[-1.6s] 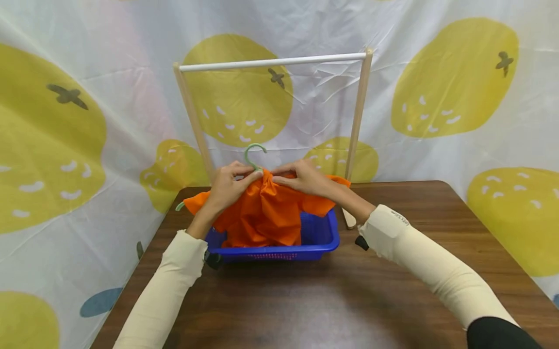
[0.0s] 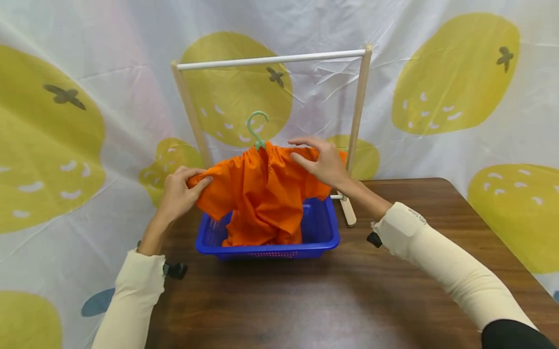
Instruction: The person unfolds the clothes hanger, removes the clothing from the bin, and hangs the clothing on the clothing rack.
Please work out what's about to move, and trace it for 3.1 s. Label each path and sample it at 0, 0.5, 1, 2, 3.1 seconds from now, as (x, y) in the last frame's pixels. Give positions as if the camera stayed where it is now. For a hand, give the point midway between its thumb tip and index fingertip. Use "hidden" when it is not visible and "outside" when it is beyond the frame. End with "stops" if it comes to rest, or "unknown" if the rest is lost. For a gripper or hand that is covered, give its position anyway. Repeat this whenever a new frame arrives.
orange shirt: (265, 194) (269, 163) (272, 161) stops
green folding clothes hanger: (259, 144) (259, 93) (271, 89) stops
left hand: (217, 176) (217, 132) (229, 120) (219, 194) (219, 206)
right hand: (293, 152) (310, 162) (306, 180) (285, 222) (273, 223)

